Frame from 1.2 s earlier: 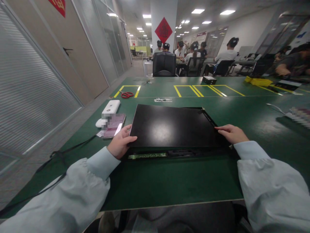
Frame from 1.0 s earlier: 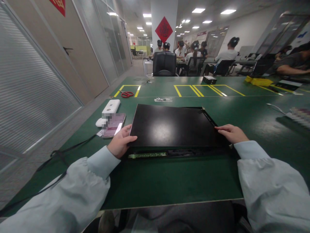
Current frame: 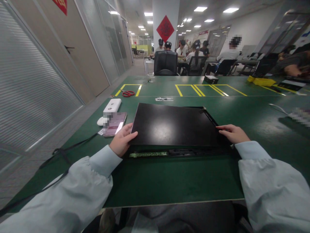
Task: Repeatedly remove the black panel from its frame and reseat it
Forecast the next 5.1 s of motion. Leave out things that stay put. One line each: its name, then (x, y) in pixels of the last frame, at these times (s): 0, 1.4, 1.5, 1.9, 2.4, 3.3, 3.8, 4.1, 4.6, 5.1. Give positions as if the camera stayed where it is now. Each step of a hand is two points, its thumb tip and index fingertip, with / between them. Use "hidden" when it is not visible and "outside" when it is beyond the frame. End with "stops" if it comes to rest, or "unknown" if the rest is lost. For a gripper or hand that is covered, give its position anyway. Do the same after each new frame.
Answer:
left hand: (141, 134)/(137, 125) (140, 142)/(136, 133) (140, 142)/(136, 133) (139, 141)/(136, 133) (139, 141)/(135, 133) (139, 140)/(135, 133) (139, 140)/(135, 133) (141, 142)/(138, 131) (144, 146)/(146, 141) (139, 142)/(140, 132)

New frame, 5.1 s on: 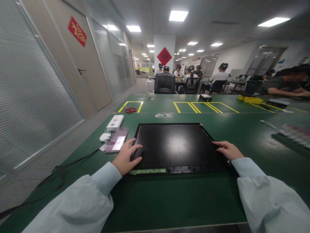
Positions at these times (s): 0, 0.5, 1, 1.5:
left hand: (140, 158)/(140, 148) (132, 154)/(136, 142) (135, 147)/(132, 138) (135, 148)/(132, 139)

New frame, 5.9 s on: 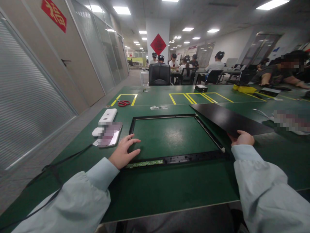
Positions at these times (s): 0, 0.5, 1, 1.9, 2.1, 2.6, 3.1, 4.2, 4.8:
glossy black panel: hidden hidden (210, 112) (165, 128) (165, 130) (164, 131) (162, 131) (169, 133) (169, 133)
left hand: (139, 149)/(138, 142) (139, 149)/(139, 143) (134, 139)/(128, 128) (127, 135)/(129, 123) (127, 135)/(128, 125) (127, 133)/(125, 128) (123, 131)/(122, 127) (136, 138)/(131, 134) (135, 137)/(133, 134)

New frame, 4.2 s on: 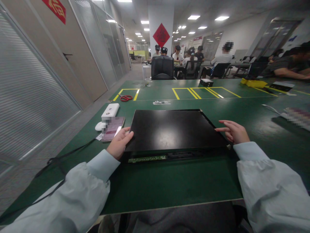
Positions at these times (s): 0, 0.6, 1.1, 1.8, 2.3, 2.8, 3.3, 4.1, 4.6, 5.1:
left hand: (138, 133)/(133, 129) (137, 132)/(135, 129) (138, 137)/(137, 125) (138, 136)/(136, 125) (139, 137)/(138, 125) (139, 137)/(137, 125) (139, 138)/(136, 126) (138, 140)/(135, 130) (140, 144)/(136, 135) (138, 143)/(136, 134)
right hand: (222, 122)/(219, 123) (218, 125)/(216, 124) (218, 125)/(215, 125) (217, 126)/(215, 126) (217, 127)/(215, 127) (217, 128)/(215, 127) (215, 132)/(212, 129) (213, 133)/(210, 129) stops

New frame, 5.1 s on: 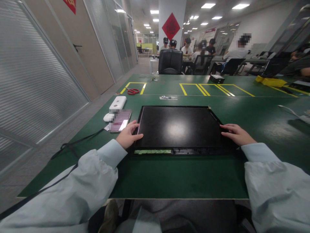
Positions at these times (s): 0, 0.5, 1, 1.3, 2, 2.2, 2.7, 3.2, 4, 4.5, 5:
left hand: (144, 136)/(142, 127) (145, 136)/(144, 124) (153, 161)/(159, 136) (152, 160)/(159, 138) (153, 158)/(159, 138) (152, 158)/(158, 138) (152, 158)/(158, 138) (152, 158)/(158, 138) (151, 149)/(156, 134) (144, 146)/(150, 136) (145, 146)/(151, 139)
right hand: (219, 131)/(218, 128) (220, 131)/(218, 128) (221, 131)/(218, 125) (221, 132)/(218, 126) (220, 132)/(216, 129) (221, 132)/(217, 130) (220, 130)/(217, 120) (216, 133)/(210, 126) stops

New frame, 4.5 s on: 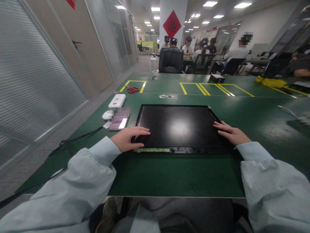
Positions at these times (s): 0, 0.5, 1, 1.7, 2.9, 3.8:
left hand: (143, 144)/(149, 134) (143, 145)/(150, 137) (143, 135)/(147, 130) (138, 132)/(140, 126) (136, 133)/(141, 122) (136, 128)/(135, 120)

